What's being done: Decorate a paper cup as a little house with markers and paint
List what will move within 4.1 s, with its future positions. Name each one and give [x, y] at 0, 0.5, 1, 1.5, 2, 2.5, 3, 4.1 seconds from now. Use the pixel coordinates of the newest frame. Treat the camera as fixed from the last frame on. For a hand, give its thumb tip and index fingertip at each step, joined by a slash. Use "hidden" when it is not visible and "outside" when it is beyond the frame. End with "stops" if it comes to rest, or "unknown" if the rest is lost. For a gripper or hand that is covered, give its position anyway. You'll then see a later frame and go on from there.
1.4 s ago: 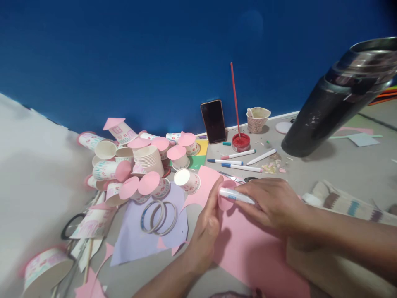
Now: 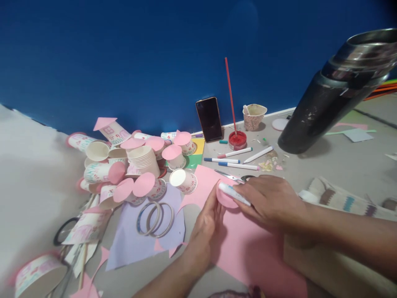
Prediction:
white glue pen with blue label: [234, 194] [234, 195] [240, 191] [242, 176] [242, 174] [241, 174] [247, 181] [254, 204]
pink paper cone roof: [227, 196] [227, 200] [231, 199] [238, 215] stops
paper cup with house drawings: [183, 180] [183, 180] [183, 180] [183, 180] [182, 180] [184, 181] [214, 188] [225, 194]
left hand: [206, 210]/[224, 179] [214, 223]/[217, 179] [235, 238]/[221, 183] [212, 204]/[194, 180] [188, 188]/[172, 173] [186, 185]/[177, 173] [209, 197]/[212, 179] [219, 204]/[225, 185]
right hand: [235, 195]/[240, 197] [234, 198]/[238, 197] [238, 189]/[249, 194] [241, 177]/[251, 187] [241, 175]/[245, 180] [240, 176]/[241, 177] [248, 179]/[241, 179] [249, 206]/[246, 205]

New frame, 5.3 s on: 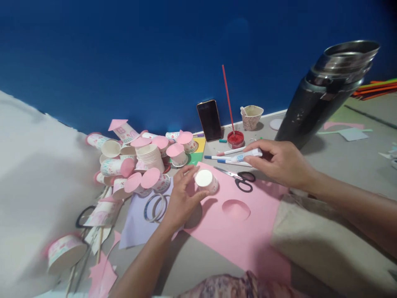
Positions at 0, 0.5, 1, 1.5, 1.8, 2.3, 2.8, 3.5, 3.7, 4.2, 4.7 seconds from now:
white glue pen with blue label: [250, 155] [247, 142] [241, 149] [234, 153] stops
pink paper cone roof: [236, 210] [237, 210] [237, 209] [237, 209] [238, 209] [235, 200] [228, 198] [202, 171] stops
left hand: [205, 189]/[198, 168] [226, 209]/[229, 217] [226, 201]/[229, 205] [226, 206]/[228, 212] [231, 213]/[234, 219] [219, 199]/[224, 203] [209, 200]/[215, 202] [179, 180]/[182, 173] [187, 178]/[188, 166] [200, 174]/[192, 159] [199, 173]/[195, 160]
right hand: [246, 157]/[244, 156] [248, 141]/[247, 146] [245, 150]/[241, 150] [244, 165]/[245, 169] [249, 196]/[246, 205] [242, 190]/[235, 192] [240, 227]/[213, 179] [201, 183]/[189, 167] [205, 183]/[191, 164] [216, 173]/[207, 158] [214, 172]/[207, 162]

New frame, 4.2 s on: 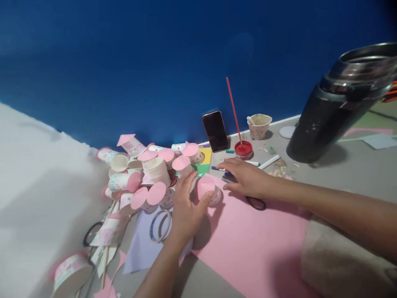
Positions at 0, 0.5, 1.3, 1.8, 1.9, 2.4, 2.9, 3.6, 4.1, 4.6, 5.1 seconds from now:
pink paper cone roof: [206, 185] [208, 184] [207, 186] [194, 184] [184, 182] [185, 184] [190, 184] [190, 188] [190, 186] [192, 188] [191, 190]
paper cup with house drawings: [213, 195] [214, 193] [215, 193] [208, 189] [201, 186] [205, 185] [205, 184] [205, 193] [206, 194] [208, 198] [208, 198]
left hand: [208, 189]/[199, 173] [207, 188]/[203, 174] [214, 190]/[202, 170] [205, 189]/[179, 168] [198, 186]/[175, 168] [191, 190]/[186, 169] [179, 181]/[193, 173] [179, 184]/[197, 175] [194, 193]/[196, 174] [194, 198]/[196, 178] [186, 188]/[196, 179]
right hand: [225, 187]/[215, 170] [223, 185]/[216, 175] [223, 185]/[216, 177] [224, 179]/[220, 178] [222, 180]/[221, 184] [209, 190]/[222, 196] [213, 194]/[223, 206] [225, 210]/[218, 215] [225, 213]/[218, 216] [225, 220]/[214, 215] [226, 217]/[217, 218]

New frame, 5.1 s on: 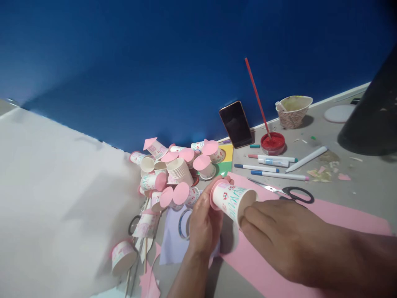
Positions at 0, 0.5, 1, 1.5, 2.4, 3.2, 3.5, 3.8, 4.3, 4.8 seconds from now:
pink paper cone roof: [213, 193] [209, 198] [209, 200] [211, 189] [212, 186] [213, 199] [205, 191] [208, 189] [208, 191] [211, 193]
paper cup with house drawings: [233, 201] [227, 198] [227, 199] [231, 187] [233, 185] [238, 196] [228, 192] [231, 192] [231, 195] [233, 197]
left hand: [208, 191]/[218, 180] [199, 188]/[214, 180] [200, 188]/[213, 178] [205, 190]/[205, 176] [198, 191]/[200, 176] [236, 212]/[207, 172] [223, 203]/[200, 171] [201, 211]/[203, 172] [204, 197]/[208, 176] [210, 196]/[212, 179]
right hand: [257, 227]/[246, 226] [246, 211]/[249, 223] [240, 208]/[247, 222] [235, 192]/[248, 197] [237, 187]/[248, 192] [242, 184]/[246, 188] [236, 217]/[244, 212] [237, 190]/[243, 197] [238, 192]/[245, 201] [238, 191]/[247, 200]

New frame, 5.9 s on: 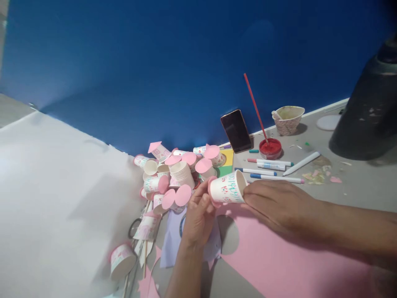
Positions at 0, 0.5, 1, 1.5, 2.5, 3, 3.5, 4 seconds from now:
pink paper cone roof: [211, 190] [213, 188] [215, 189] [211, 189] [216, 193] [220, 194] [215, 193] [215, 188]
paper cup with house drawings: [228, 188] [232, 185] [237, 190] [233, 191] [238, 192] [242, 190] [236, 191] [237, 187]
left hand: [208, 191]/[213, 178] [202, 190]/[205, 177] [214, 198]/[210, 177] [208, 194]/[210, 178] [218, 204]/[214, 182] [226, 209]/[217, 183] [221, 205]/[213, 182] [211, 197]/[210, 177]
right hand: [246, 206]/[248, 208] [239, 189]/[255, 204] [237, 177]/[244, 187] [240, 189]/[242, 196] [241, 183]/[246, 190] [243, 175]/[250, 177] [246, 191]/[240, 192] [242, 182]/[249, 190]

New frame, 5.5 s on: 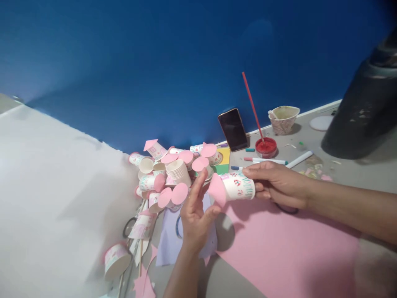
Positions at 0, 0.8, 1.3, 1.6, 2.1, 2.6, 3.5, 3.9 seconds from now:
pink paper cone roof: [216, 190] [201, 189] [208, 191] [208, 193] [205, 196] [213, 189] [206, 189] [207, 192]
paper cup with house drawings: [238, 186] [224, 190] [230, 191] [229, 193] [225, 194] [235, 188] [228, 192] [229, 197]
left hand: [220, 208]/[201, 174] [218, 201]/[193, 171] [199, 197]/[199, 173] [210, 199]/[207, 179] [204, 197]/[205, 181] [208, 210]/[197, 171] [206, 210]/[203, 170] [206, 195]/[209, 176]
right hand: [239, 173]/[247, 182] [234, 202]/[235, 199] [237, 187]/[243, 194] [236, 198]/[244, 198] [235, 203]/[252, 214] [238, 177]/[246, 185] [234, 196]/[244, 201] [234, 196]/[241, 201]

